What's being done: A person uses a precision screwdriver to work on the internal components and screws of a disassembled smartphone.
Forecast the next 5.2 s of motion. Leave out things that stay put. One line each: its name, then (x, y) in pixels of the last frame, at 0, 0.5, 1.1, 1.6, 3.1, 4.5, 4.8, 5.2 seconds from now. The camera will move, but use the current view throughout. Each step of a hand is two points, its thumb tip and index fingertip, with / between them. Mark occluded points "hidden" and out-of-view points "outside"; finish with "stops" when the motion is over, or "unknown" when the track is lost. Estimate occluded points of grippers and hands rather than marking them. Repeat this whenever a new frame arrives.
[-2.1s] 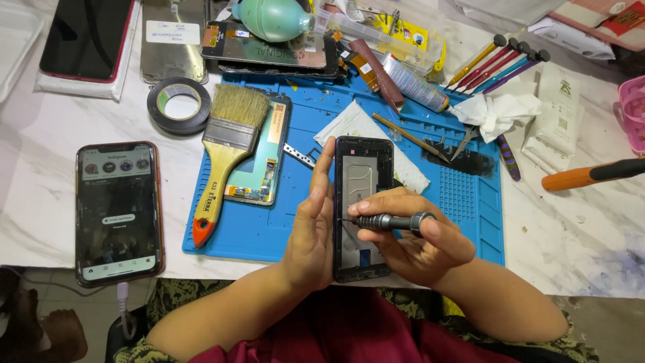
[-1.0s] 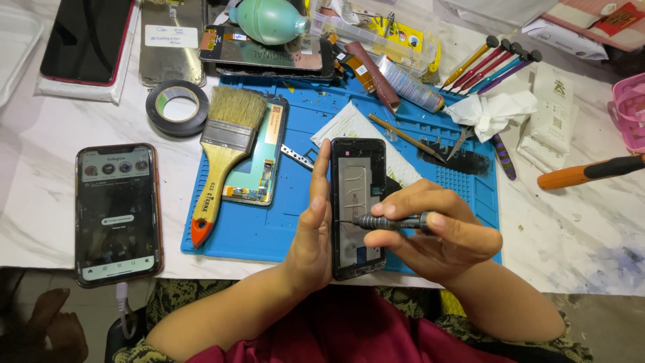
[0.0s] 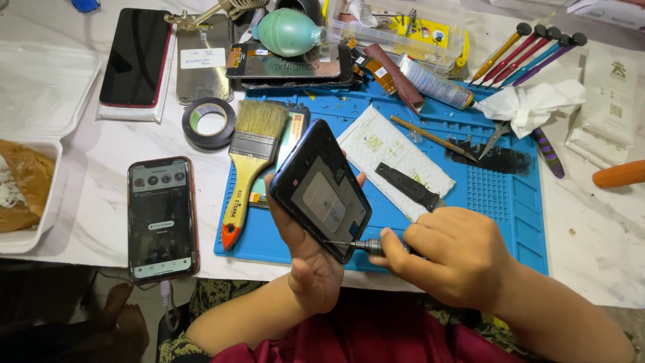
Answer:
disassembled smartphone frame: (322, 192) (326, 195) (330, 193) (333, 193) (333, 190) (324, 195) (326, 197) (340, 197)
gray precision screwdriver: (388, 247) (389, 248) (390, 247) (390, 244) (388, 240) (395, 161) (396, 160) (403, 182)
left hand: (293, 261)/(270, 179) (303, 265)/(279, 185) (309, 272)/(288, 187) (314, 270)/(292, 186) (311, 255)/(297, 174) (299, 193)/(286, 149) (303, 195)/(287, 150) (300, 194)/(280, 149)
right hand: (375, 256)/(386, 241) (377, 266)/(388, 243) (377, 263)/(394, 250) (380, 255)/(396, 251) (376, 252)/(388, 245) (391, 165)/(383, 146) (391, 164)/(385, 144) (395, 189)/(384, 162)

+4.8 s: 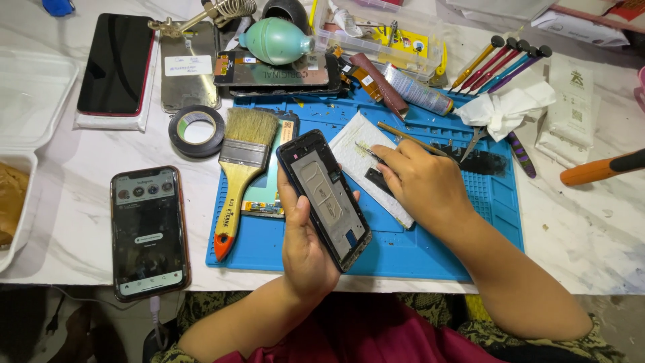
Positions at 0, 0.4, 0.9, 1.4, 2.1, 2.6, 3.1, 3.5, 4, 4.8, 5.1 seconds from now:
disassembled smartphone frame: (324, 201) (337, 201) (356, 206) (362, 209) (364, 209) (366, 207) (372, 186) (362, 189) (358, 188) (370, 183) (377, 194)
gray precision screwdriver: (386, 163) (399, 184) (388, 208) (386, 200) (389, 199) (403, 204) (417, 211) (427, 212) (425, 204) (420, 210) (423, 209)
left hand: (301, 199)/(282, 155) (299, 199)/(276, 155) (319, 197)/(345, 164) (333, 200)/(357, 167) (338, 202)/(361, 169) (351, 212)/(354, 166) (365, 222)/(367, 165) (357, 223)/(361, 165) (354, 224)/(358, 167) (362, 215)/(362, 160) (370, 214)/(368, 161)
right hand: (382, 167)/(375, 148) (392, 191)/(380, 165) (381, 217)/(369, 196) (383, 209)/(369, 186) (382, 209)/(370, 185) (403, 213)/(389, 195) (411, 218)/(415, 204) (412, 215)/(426, 203) (419, 208)/(414, 191) (398, 224)/(421, 202) (414, 221)/(413, 203)

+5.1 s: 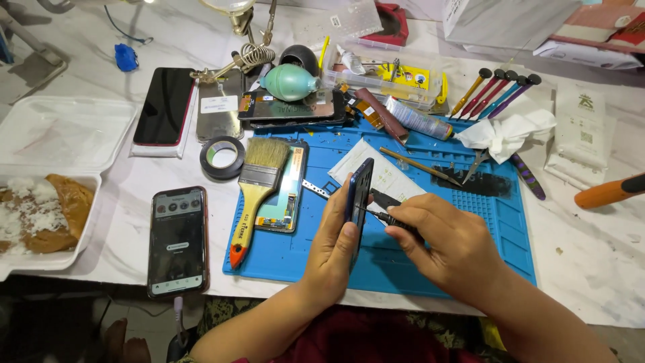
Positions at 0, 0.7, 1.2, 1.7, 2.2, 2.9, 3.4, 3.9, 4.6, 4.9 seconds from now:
disassembled smartphone frame: (359, 209) (364, 217) (368, 217) (368, 218) (363, 213) (361, 212) (360, 211) (367, 233) (392, 269) (392, 265)
gray precision screwdriver: (399, 223) (406, 223) (413, 225) (415, 223) (410, 222) (399, 217) (402, 223) (433, 183) (416, 225) (421, 203)
left hand: (351, 226)/(353, 181) (353, 229)/(356, 188) (358, 230)/(366, 191) (359, 232)/(360, 189) (371, 241)/(360, 192) (367, 239)/(352, 187) (367, 239)/(352, 187) (339, 218)/(371, 193) (382, 253)/(397, 255) (392, 253)/(415, 238)
right hand: (391, 233)/(391, 217) (398, 231)/(397, 216) (400, 233)/(410, 224) (390, 244)/(406, 207) (403, 229)/(409, 224) (392, 226)/(390, 215) (383, 230)/(397, 217) (416, 185)/(415, 182) (381, 231)/(392, 237) (387, 211)/(394, 220)

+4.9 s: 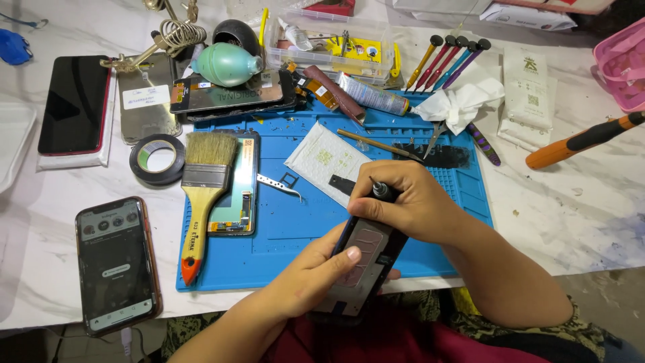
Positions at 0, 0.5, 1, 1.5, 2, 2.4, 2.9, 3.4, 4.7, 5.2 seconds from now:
disassembled smartphone frame: (359, 262) (350, 250) (325, 236) (330, 237) (345, 243) stops
gray precision screwdriver: (383, 192) (392, 136) (383, 162) (379, 150) (350, 169) (344, 165) (337, 174) (329, 178) (325, 183) (318, 182)
left hand: (358, 250)/(381, 227) (313, 214)/(381, 221) (278, 207)/(350, 196) (291, 201)/(345, 190) (306, 210)/(357, 206) (306, 209)/(354, 203) (305, 212)/(353, 214) (305, 213)/(348, 205) stops
right hand: (348, 205)/(357, 214) (386, 142)/(370, 112) (377, 175)/(395, 159) (369, 165)/(394, 120) (338, 182)/(352, 157) (339, 182)/(368, 147) (330, 193)/(357, 157) (322, 195)/(350, 162) (314, 202)/(339, 169) (307, 208)/(325, 170)

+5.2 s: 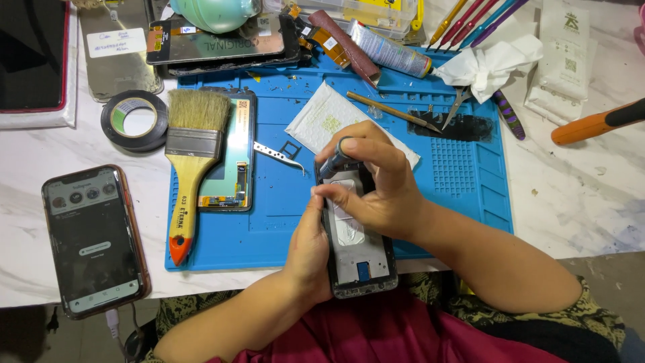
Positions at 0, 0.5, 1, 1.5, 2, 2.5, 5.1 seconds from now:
disassembled smartphone frame: (356, 227) (358, 228) (358, 228) (358, 227) (361, 232) (362, 231) (368, 220)
gray precision screwdriver: (335, 161) (326, 163) (331, 160) (328, 167) (328, 172) (325, 172) hidden
left hand: (315, 192)/(359, 186) (318, 187)/(365, 184) (317, 188)/(365, 183) (317, 188)/(365, 184) (328, 190)/(378, 194) (316, 187)/(380, 191) (336, 178)/(387, 183)
right hand: (319, 192)/(347, 148) (333, 178)/(326, 153) (336, 177)/(338, 146) (332, 177)/(338, 158) (315, 193)/(332, 163) (329, 192)/(332, 163) unknown

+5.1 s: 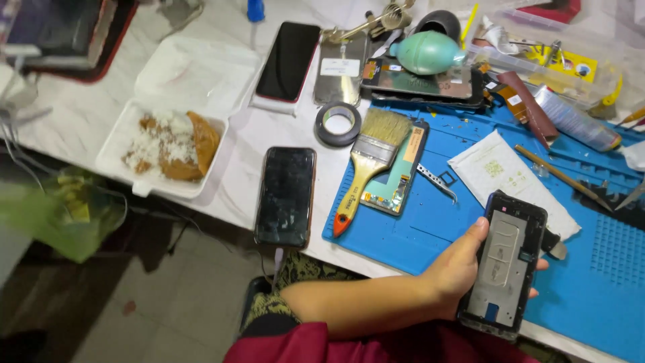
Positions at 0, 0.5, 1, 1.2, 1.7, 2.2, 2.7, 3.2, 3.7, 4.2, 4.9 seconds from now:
disassembled smartphone frame: (503, 265) (509, 284) (484, 251) (426, 213) (381, 209) (436, 225) (392, 208) (362, 211) (470, 241) (491, 254) (511, 251)
gray precision screwdriver: hidden hidden hidden outside (584, 159) (604, 176) (575, 176) (573, 167) (631, 154) (557, 167) (566, 199)
left hand: (482, 216)/(534, 238) (496, 234)/(545, 257) (452, 215)/(508, 219) (385, 212)/(430, 175) (352, 232)/(358, 168) (386, 217)/(440, 176) (366, 218)/(385, 172) (342, 245)/(344, 179) (451, 216)/(462, 179) (488, 246)/(467, 194) (503, 249)/(504, 192)

